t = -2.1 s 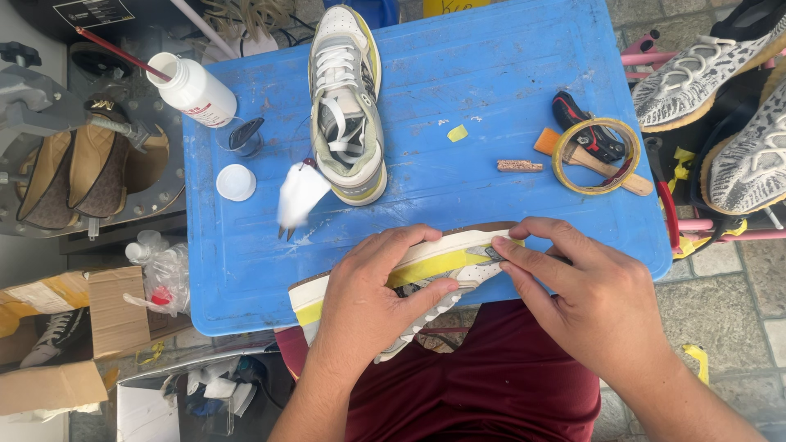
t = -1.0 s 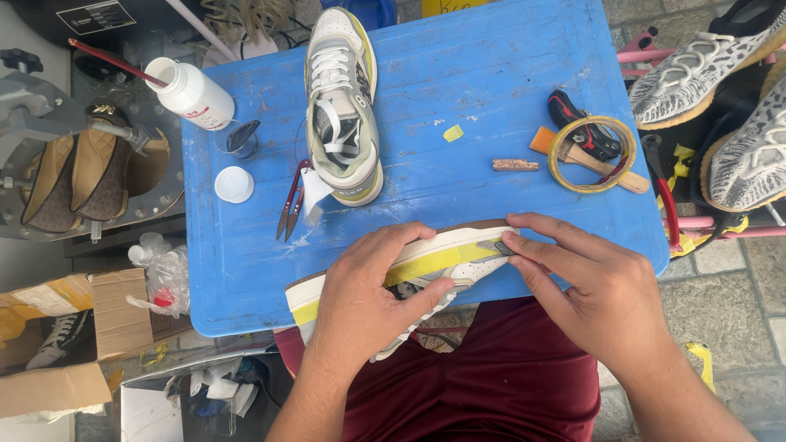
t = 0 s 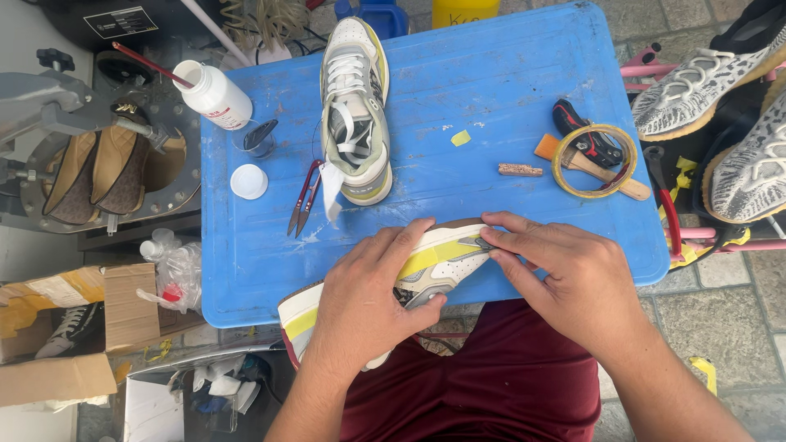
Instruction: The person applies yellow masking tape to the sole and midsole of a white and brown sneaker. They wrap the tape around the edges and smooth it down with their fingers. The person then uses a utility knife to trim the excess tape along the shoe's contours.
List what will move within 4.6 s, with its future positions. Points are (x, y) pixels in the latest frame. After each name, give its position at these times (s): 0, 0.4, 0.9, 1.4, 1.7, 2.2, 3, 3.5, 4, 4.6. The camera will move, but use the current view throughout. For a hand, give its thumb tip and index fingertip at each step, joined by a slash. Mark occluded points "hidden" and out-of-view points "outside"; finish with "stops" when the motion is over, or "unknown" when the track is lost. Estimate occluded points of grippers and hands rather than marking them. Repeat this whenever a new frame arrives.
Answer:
white sneaker with yellow-taped midsole: (391, 285) (392, 283) (389, 286) (426, 356) (436, 364) (441, 365) (446, 365) (445, 364) (425, 367) (413, 373)
utility knife: (491, 246) (495, 246) (500, 246) (482, 324) (477, 337) (482, 332) (489, 325) (492, 324) (459, 326) (452, 335)
left hand: (442, 303)/(426, 218) (442, 303)/(428, 219) (442, 303)/(426, 221) (457, 372)/(426, 294) (466, 374)/(433, 307) (488, 352)/(450, 288) (493, 356)/(459, 288) (489, 357)/(457, 289) (477, 341)/(440, 289) (464, 346)/(429, 296)
right hand: (498, 257)/(490, 234) (500, 256)/(492, 231) (505, 255)/(495, 227) (503, 340)/(484, 308) (497, 354)/(473, 317) (502, 357)/(484, 317) (517, 347)/(490, 317) (520, 344)/(490, 314) (483, 346)/(452, 310) (475, 351)/(441, 317)

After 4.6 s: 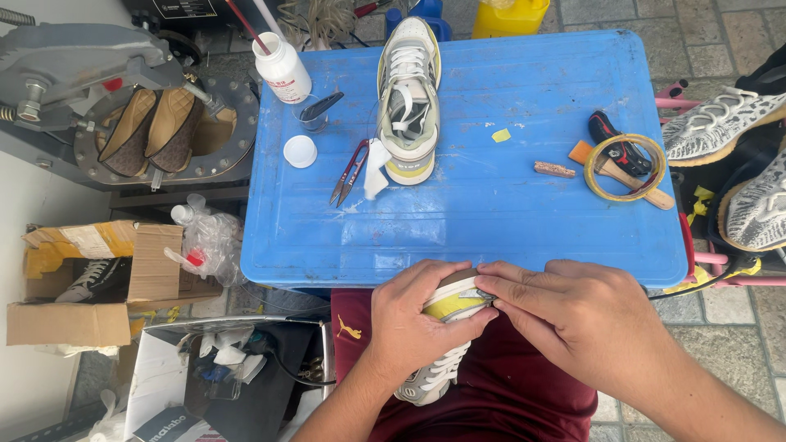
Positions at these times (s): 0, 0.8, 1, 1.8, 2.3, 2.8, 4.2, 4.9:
white sneaker with yellow-taped midsole: (443, 331) (438, 332) (437, 333) (430, 326) (428, 326) (424, 323) (415, 314) (448, 251)
utility knife: (486, 296) (486, 293) (484, 293) (465, 289) (466, 291) (459, 289) (444, 282) (446, 232)
left hand: (493, 313)/(466, 262) (484, 317)/(459, 260) (479, 317)/(456, 260) (454, 309)/(436, 256) (448, 309)/(431, 256) (439, 303)/(424, 254) (422, 284)/(404, 245) (384, 246)/(370, 206)
right hand: (506, 313)/(478, 278) (502, 307)/(481, 277) (496, 306)/(477, 276) (482, 305)/(461, 272) (481, 305)/(464, 270) (471, 305)/(458, 269) (450, 300)/(442, 264) (439, 247)/(416, 203)

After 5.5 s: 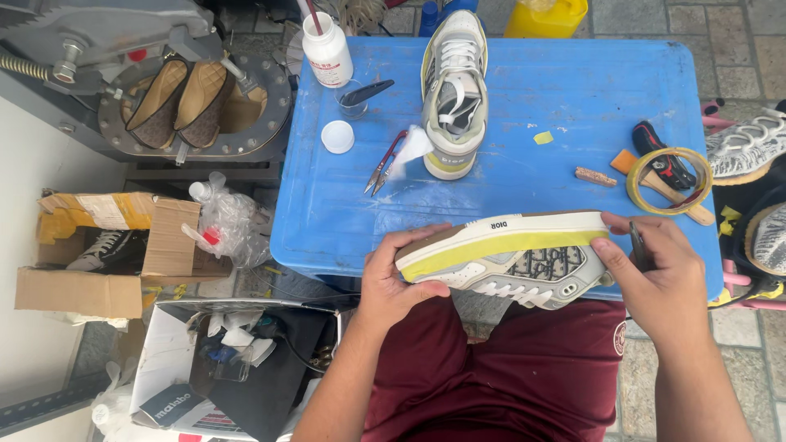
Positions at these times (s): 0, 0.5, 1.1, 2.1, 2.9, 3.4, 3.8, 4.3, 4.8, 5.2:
utility knife: (639, 248) (476, 274) (462, 275) (481, 271) (487, 268) (496, 267) (506, 266) (513, 264) (513, 265) (488, 256)
left hand: (447, 289)/(425, 232) (463, 290)/(446, 227) (468, 296)/(450, 231) (467, 300)/(449, 237) (463, 303)/(446, 239) (459, 303)/(442, 240) (456, 302)/(442, 239) (451, 302)/(437, 240) (448, 304)/(435, 243) (451, 287)/(440, 225)
right hand: (598, 243)/(613, 218) (486, 293)/(484, 268) (479, 296)/(477, 267) (492, 285)/(490, 263) (500, 281)/(496, 259) (503, 279)/(505, 257) (507, 277)/(508, 255) (514, 275)/(513, 254) (514, 276)/(514, 255) (492, 266)/(495, 250)

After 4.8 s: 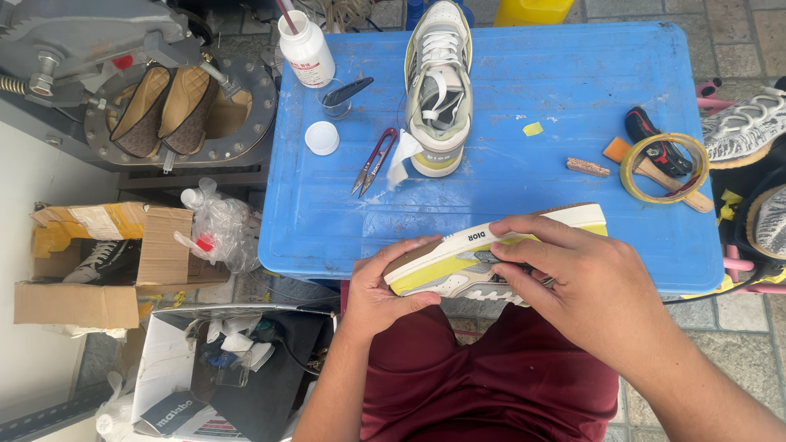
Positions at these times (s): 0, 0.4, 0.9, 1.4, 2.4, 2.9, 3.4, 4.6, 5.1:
white sneaker with yellow-taped midsole: (497, 253) (494, 249) (494, 250) (495, 252) (499, 256) (505, 259) (514, 258) stops
utility knife: (501, 262) (475, 253) (479, 253) (494, 253) (525, 257) (538, 262) (536, 263) (546, 268) (560, 269)
left hand: (440, 302)/(424, 240) (441, 286)/(427, 223) (464, 276)/(446, 221) (463, 278)/(447, 222) (466, 284)/(450, 228) (469, 281)/(457, 225) (515, 278)/(499, 224) stops
right hand: (502, 273)/(501, 251) (480, 264)/(483, 247) (483, 263)/(484, 246) (496, 264)/(500, 247) (523, 269)/(528, 250) (534, 275)/(537, 252) (535, 277)/(537, 257) (547, 281)/(550, 260) (555, 282)/(560, 261)

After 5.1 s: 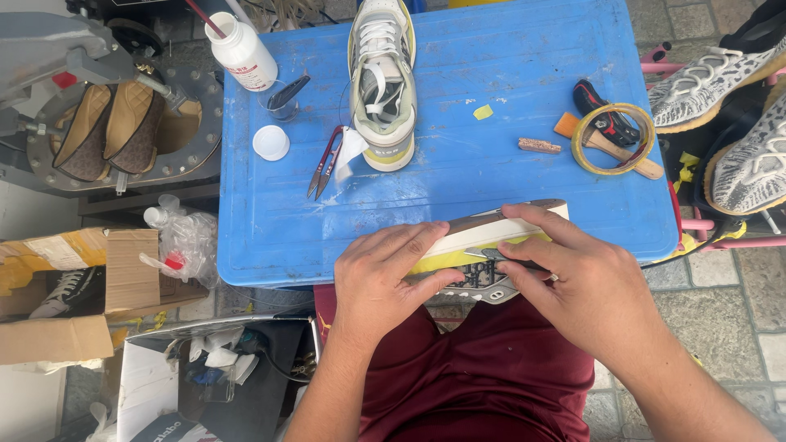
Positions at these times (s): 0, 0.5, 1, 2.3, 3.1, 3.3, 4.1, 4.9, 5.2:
white sneaker with yellow-taped midsole: (462, 254) (459, 254) (461, 255) (465, 257) (464, 256) (465, 257) (469, 257) (443, 256) (429, 252)
utility knife: (510, 258) (520, 258) (533, 258) (541, 271) (556, 264) (562, 263) (583, 261) (547, 262) (563, 260)
left hand: (464, 277)/(441, 224) (464, 278)/(442, 225) (464, 279)/(443, 227) (481, 275)/(474, 231) (483, 269)/(474, 227) (483, 269)/(475, 227) (484, 267)/(476, 227) (454, 294)/(439, 220) (474, 233)/(478, 203)
right hand: (506, 271)/(509, 250) (516, 269)/(519, 250) (526, 270)/(532, 253) (538, 284)/(541, 267) (558, 279)/(559, 258) (561, 278)/(561, 257) (583, 273)/(585, 254) (535, 269)/(533, 249) (546, 261)/(545, 242)

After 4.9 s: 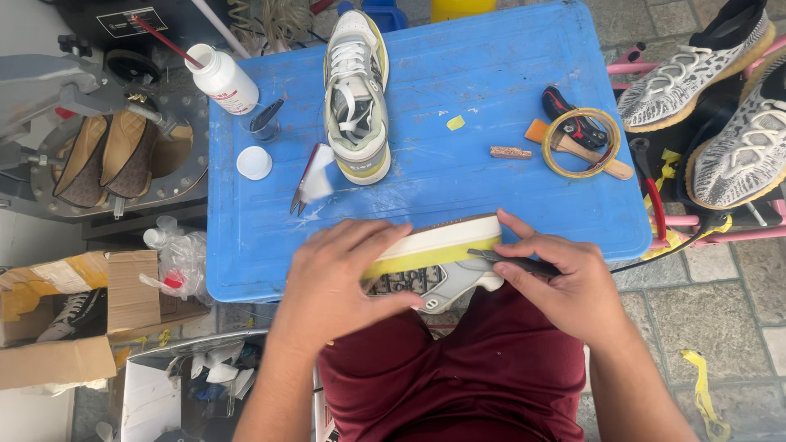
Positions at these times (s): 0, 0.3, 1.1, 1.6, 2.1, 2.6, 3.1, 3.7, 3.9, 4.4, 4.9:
white sneaker with yellow-taped midsole: (408, 264) (396, 261) (399, 262) (401, 260) (403, 258) (404, 258) (403, 259) (408, 322) (417, 325) (427, 318) (422, 318)
utility knife: (516, 263) (531, 259) (507, 254) (512, 249) (513, 253) (507, 251) (517, 248) (483, 293) (471, 306) (475, 302) (469, 299)
left hand: (421, 300)/(401, 229) (439, 239)/(441, 209) (467, 277)/(439, 219) (467, 273)/(440, 218) (467, 272)/(440, 216) (469, 273)/(440, 217) (482, 293)/(452, 211) (463, 337)/(424, 260) (467, 338)/(419, 276) (460, 340)/(416, 277) (451, 341)/(408, 279)
right hand: (504, 270)/(501, 250) (515, 262)/(513, 243) (500, 262)/(501, 242) (506, 257)/(504, 236) (511, 262)/(507, 238) (503, 260)/(502, 238) (510, 256)/(508, 234) (499, 302)/(487, 280) (487, 318)/(475, 293) (495, 314)/(477, 290) (485, 309)/(471, 287)

